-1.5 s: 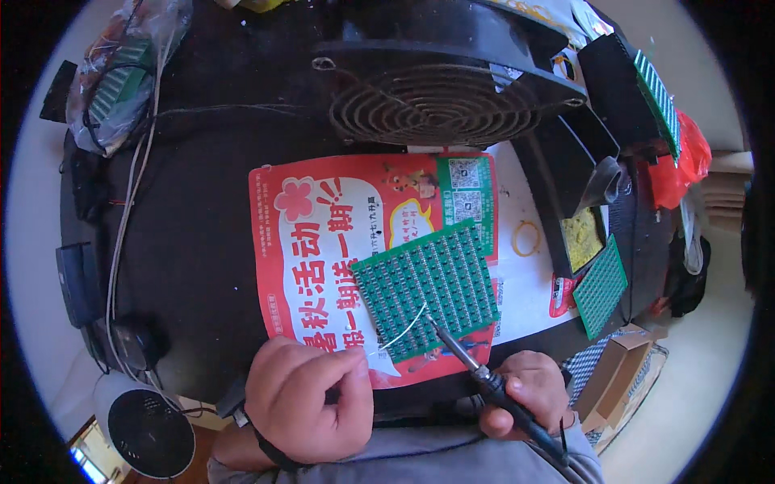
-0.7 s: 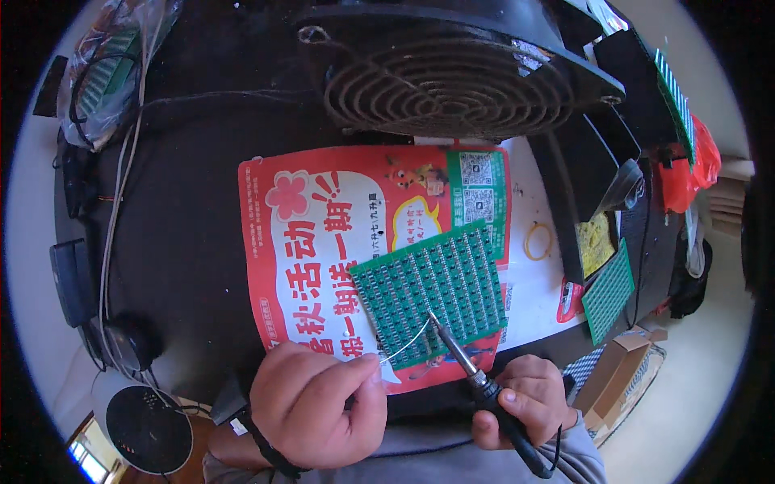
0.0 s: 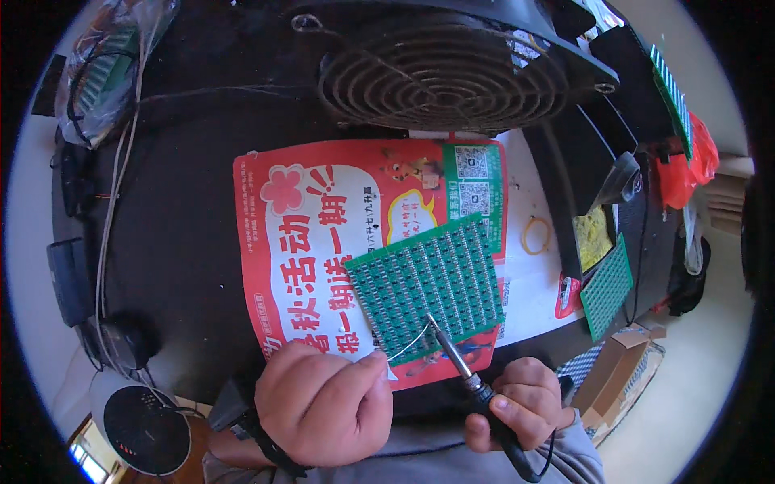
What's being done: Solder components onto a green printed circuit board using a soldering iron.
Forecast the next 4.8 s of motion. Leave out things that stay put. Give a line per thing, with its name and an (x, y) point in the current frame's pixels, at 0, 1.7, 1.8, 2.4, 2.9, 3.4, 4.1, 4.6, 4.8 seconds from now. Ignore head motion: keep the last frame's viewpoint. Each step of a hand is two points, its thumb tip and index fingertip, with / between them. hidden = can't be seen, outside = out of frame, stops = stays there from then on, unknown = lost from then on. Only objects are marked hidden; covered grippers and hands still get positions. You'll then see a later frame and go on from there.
left hand: (371, 368)/(381, 363) (378, 366)/(389, 356) (379, 366)/(390, 356) (375, 369)/(386, 358) (382, 359)/(380, 357) (387, 367)/(388, 363) (396, 362)/(395, 363) (397, 366)/(401, 356) (397, 368)/(399, 353)

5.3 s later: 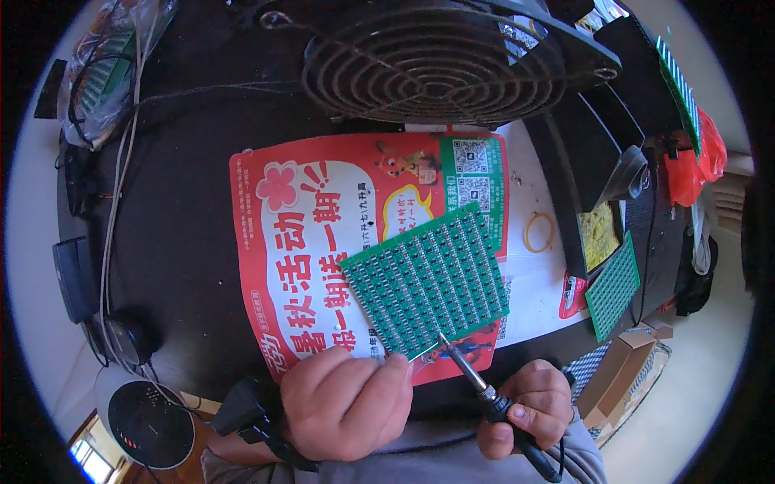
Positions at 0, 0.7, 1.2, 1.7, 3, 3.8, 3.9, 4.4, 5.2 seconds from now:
soldering iron with black handle: (496, 404) (502, 403) (506, 403) (509, 400) (521, 391) (654, 335) (679, 304) (640, 337) (532, 386)
thin silver solder wire: (424, 352) (423, 352) (427, 353) (425, 354) (432, 351) (229, 428) (263, 417) (391, 355) (400, 358)
left hand: (399, 372)/(399, 356) (394, 368)/(396, 367) (397, 370)/(398, 371) (405, 376)/(401, 366) (400, 371)/(400, 364) (186, 421)/(164, 411) (264, 375)/(244, 367) (352, 363)/(357, 361) (366, 373)/(367, 370)
right hand: (484, 421)/(513, 411) (506, 421)/(523, 406) (511, 421)/(526, 404) (514, 420)/(535, 400) (536, 411)/(549, 387) (647, 377)/(668, 349) (651, 337)/(682, 322) (637, 364)/(649, 330) (545, 396)/(556, 373)

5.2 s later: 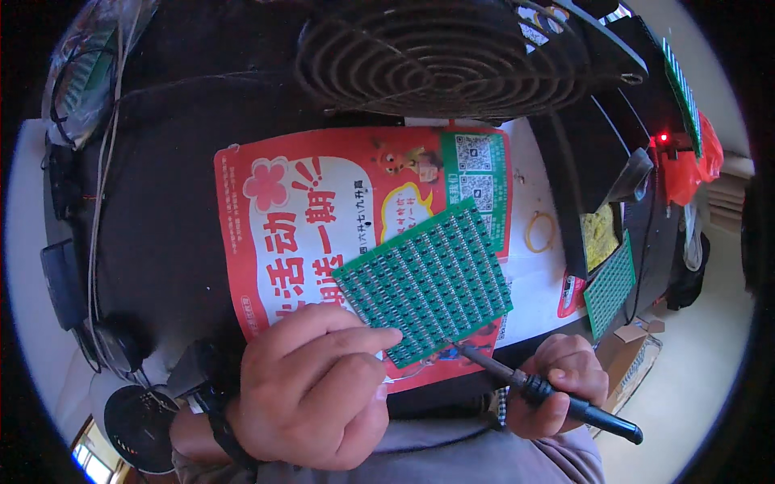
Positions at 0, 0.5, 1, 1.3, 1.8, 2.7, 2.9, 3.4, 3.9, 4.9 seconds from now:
soldering iron with black handle: (535, 388) (541, 385) (547, 383) (542, 379) (546, 384) (556, 387) (599, 366) (681, 345) (680, 408) (629, 349)
thin silver solder wire: (404, 365) (409, 366) (412, 359) (417, 353) (419, 357) (411, 369) (390, 365) (420, 355) (418, 356) (387, 292)
left hand: (368, 380)/(370, 379) (372, 369)/(372, 370) (375, 368)/(377, 367) (379, 366)/(380, 363) (378, 368)/(387, 365) (375, 375)/(378, 374) (369, 371)/(370, 373) (397, 358)/(399, 359) (394, 363)/(385, 360) (321, 326)/(320, 314)
right hand: (549, 398)/(559, 374) (567, 397)/(567, 370) (572, 396)/(571, 365) (566, 390)/(565, 362) (570, 395)/(571, 365) (585, 402)/(580, 372) (639, 391)/(603, 391) unknown

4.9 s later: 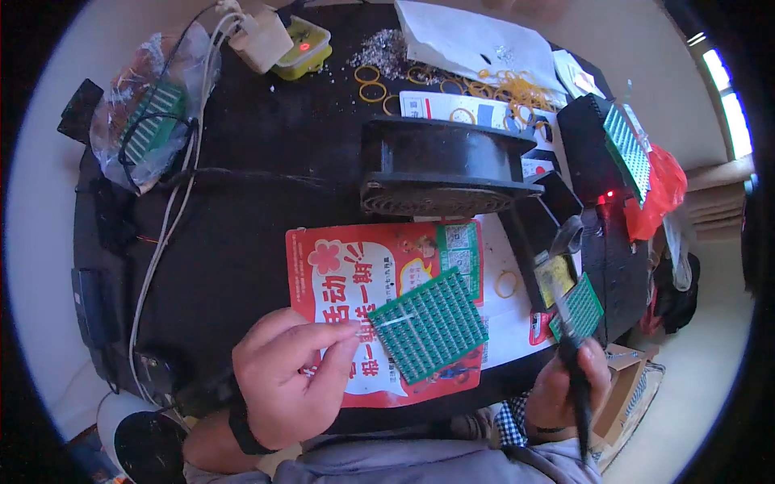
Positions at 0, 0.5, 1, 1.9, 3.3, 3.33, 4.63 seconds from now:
soldering iron with black handle: (570, 351) (516, 382) (500, 379) (480, 372) (478, 376) (478, 376) (478, 389)
thin silver solder wire: (390, 321) (409, 341) (413, 332) (401, 338) (413, 336) (413, 336) (418, 344)
green printed circuit board: (430, 324) (432, 331) (446, 338) stops
left hand: (348, 344)/(348, 335) (377, 352)/(379, 349) (373, 359)/(370, 350) (371, 360)/(371, 356) (382, 360)/(387, 353) (382, 359)/(387, 353) (387, 367)/(392, 364)
right hand: (557, 381)/(578, 347) (520, 421)/(535, 378) (482, 416)/(523, 371) (469, 402)/(500, 363) (472, 399)/(496, 374) (472, 399)/(495, 375) (470, 408)/(492, 392)

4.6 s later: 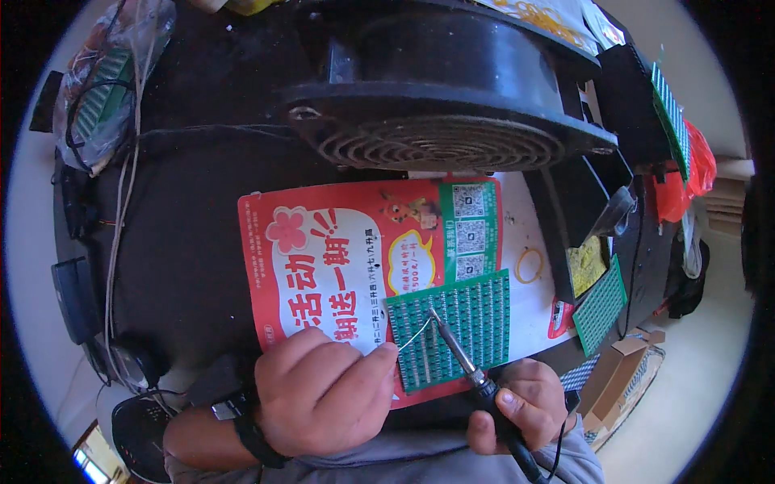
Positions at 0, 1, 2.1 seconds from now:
soldering iron with black handle: (484, 390) (484, 395) (506, 403)
thin silver solder wire: (415, 335) (420, 339) (432, 350)
left hand: (377, 362)/(381, 363) (381, 367)/(392, 354) (410, 391)/(406, 358)
right hand: (473, 410)/(501, 398) (477, 414)/(501, 405) (487, 422)/(528, 405)

